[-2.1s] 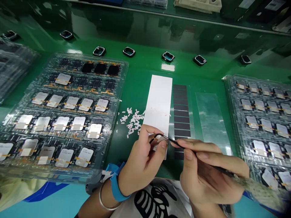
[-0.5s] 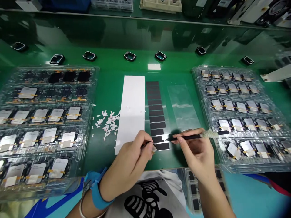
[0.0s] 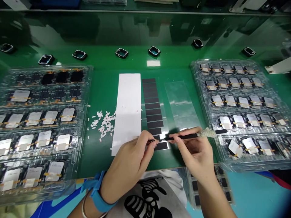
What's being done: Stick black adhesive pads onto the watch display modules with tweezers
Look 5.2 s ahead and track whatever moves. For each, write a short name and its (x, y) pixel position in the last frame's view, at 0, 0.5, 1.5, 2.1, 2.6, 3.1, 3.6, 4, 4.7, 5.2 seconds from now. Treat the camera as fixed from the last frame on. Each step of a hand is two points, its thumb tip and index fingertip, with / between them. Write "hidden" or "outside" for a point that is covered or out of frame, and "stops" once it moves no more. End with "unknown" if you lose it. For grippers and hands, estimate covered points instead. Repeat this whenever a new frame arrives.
black tweezers with taped handle: (193, 136) (196, 135) (205, 136) (231, 151) (193, 159) (179, 157) (176, 150) (176, 148) (176, 148) (175, 135)
watch display module: (152, 142) (152, 141) (140, 140) (139, 141) (136, 138) (133, 137) (133, 135) (134, 134) (135, 133) (136, 133)
left hand: (155, 141)/(157, 142) (155, 141)/(156, 143) (148, 138)/(147, 145) (148, 142)/(154, 137) (142, 138)/(152, 124) (137, 137)/(142, 112) (136, 138)/(141, 113) (136, 137)/(141, 112) (137, 137)/(141, 112) (139, 136)/(141, 111)
right hand: (176, 138)/(181, 136) (179, 136)/(185, 135) (187, 134)/(195, 134) (204, 141)/(221, 146) (158, 147)/(177, 151) (151, 145)/(168, 153) (152, 140)/(166, 145) (153, 139)/(165, 143) (153, 139)/(165, 142) (157, 132)/(164, 133)

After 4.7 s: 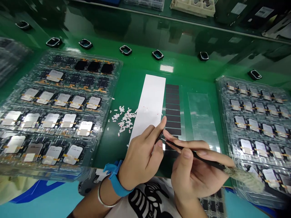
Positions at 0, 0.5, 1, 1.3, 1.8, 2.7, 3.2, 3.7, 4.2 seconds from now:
black tweezers with taped handle: (215, 164) (211, 150) (212, 152) (212, 152) (215, 165) (219, 172) (209, 163) (196, 160) (186, 156)
watch display module: (159, 136) (160, 136) (159, 135) (159, 135) (159, 136) (160, 140) (106, 166) (61, 73) (61, 76)
left hand: (161, 141)/(167, 116) (162, 140)/(166, 116) (163, 140)/(165, 116) (161, 139)/(166, 117) (159, 139)/(167, 118) (159, 141)/(169, 117) (115, 148)/(119, 135) (68, 74)/(68, 72) (65, 78)/(59, 59)
right hand: (182, 147)/(203, 155) (186, 142)/(199, 145) (184, 143)/(198, 146) (185, 143)/(199, 146) (178, 148)/(198, 155) (178, 151)/(199, 159) (189, 151)/(206, 164) unknown

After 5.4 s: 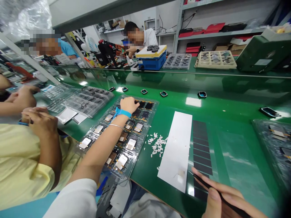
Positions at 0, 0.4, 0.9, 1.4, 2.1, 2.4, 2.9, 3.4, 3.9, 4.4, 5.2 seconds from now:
black tweezers with taped handle: (226, 203) (232, 204) (261, 203) (197, 191) (202, 198) (194, 171) (199, 179) (185, 184) (184, 180) (199, 157) (197, 169)
watch display module: (137, 103) hidden hidden hidden hidden (173, 187) (166, 158) (167, 159) stops
left hand: (137, 103)/(134, 100) (142, 101)/(140, 98) (173, 209)/(175, 208) (179, 214)/(176, 211) outside (166, 183)/(177, 188) (171, 156)/(171, 159) (169, 157)/(172, 156) (171, 160)/(174, 159) (169, 158)/(169, 157) (170, 158)/(170, 158)
right hand: (205, 182)/(219, 198) (206, 184)/(224, 199) (225, 186)/(224, 183) (186, 189)/(182, 180) (181, 186)/(172, 187) (187, 161)/(181, 160) (180, 156)/(177, 153) (177, 160)/(172, 154) (180, 156)/(175, 155) (173, 157)/(173, 160) (173, 157)/(174, 162)

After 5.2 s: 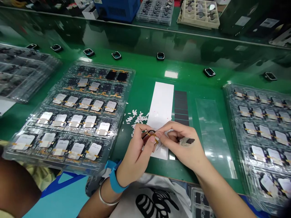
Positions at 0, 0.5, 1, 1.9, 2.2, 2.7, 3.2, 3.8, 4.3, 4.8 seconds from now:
black tweezers with taped handle: (182, 141) (180, 140) (205, 142) (212, 153) (206, 150) (205, 149) (205, 148) (222, 158) (237, 156) (235, 153)
watch display module: (150, 137) (149, 137) (151, 144) (156, 142) (155, 143) (156, 141) (156, 141) (155, 140) (160, 141) (169, 145)
left hand: (152, 136)/(153, 135) (152, 134)/(152, 136) (154, 144)/(157, 142) (153, 136)/(153, 140) (155, 136)/(158, 139) (155, 135)/(159, 139) (156, 135)/(160, 140) (161, 137)/(154, 138) (160, 135)/(161, 138) (174, 148)/(172, 148)
right hand: (156, 134)/(157, 138) (155, 134)/(157, 137) (187, 140)/(186, 141) (190, 143)/(198, 148) (186, 142)/(193, 146) (185, 141)/(193, 145) (184, 141)/(193, 144) (199, 147)/(210, 151) (214, 144)/(224, 150) (205, 149)/(214, 148)

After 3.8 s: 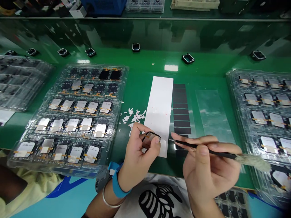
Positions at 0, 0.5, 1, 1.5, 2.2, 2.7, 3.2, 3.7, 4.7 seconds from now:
black tweezers with taped handle: (225, 155) (243, 151) (241, 147) (230, 149) (283, 185) (243, 178) (240, 172) (237, 171) (236, 177)
watch display module: (151, 139) (158, 139) (167, 143) (181, 152) (175, 142) (172, 138) (171, 137) stops
left hand: (158, 135)/(150, 137) (156, 133)/(158, 136) (173, 146)/(171, 146) (184, 156)/(185, 155) (178, 147)/(186, 137) (174, 144)/(182, 121) (172, 142)/(179, 119) stops
right hand: (199, 143)/(210, 148) (216, 139)/(228, 145) (207, 145)/(217, 143) (204, 149)/(213, 147) (222, 162)/(259, 174) (194, 154)/(228, 165) (198, 150)/(223, 159) (193, 148)/(220, 157) (185, 151)/(214, 161)

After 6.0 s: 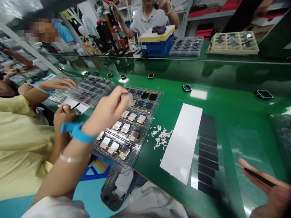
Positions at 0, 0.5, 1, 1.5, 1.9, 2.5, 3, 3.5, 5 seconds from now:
black tweezers with taped handle: hidden (269, 198) (287, 211) (214, 207) (190, 189) (186, 185) (188, 142) (200, 149) (228, 148)
watch display module: (130, 99) (141, 103) (141, 104) stops
watch display module: (145, 95) (145, 95) (146, 94) (167, 157) (173, 157) (173, 157) (163, 151) (172, 158) (184, 175)
left hand: (129, 101)/(130, 101) (144, 102)/(141, 101) (149, 94)/(146, 95) (171, 160)/(172, 162) (179, 159)/(180, 161) (179, 158)/(181, 160) (165, 146)/(163, 148) (176, 156)/(173, 157) (185, 176)/(192, 172)

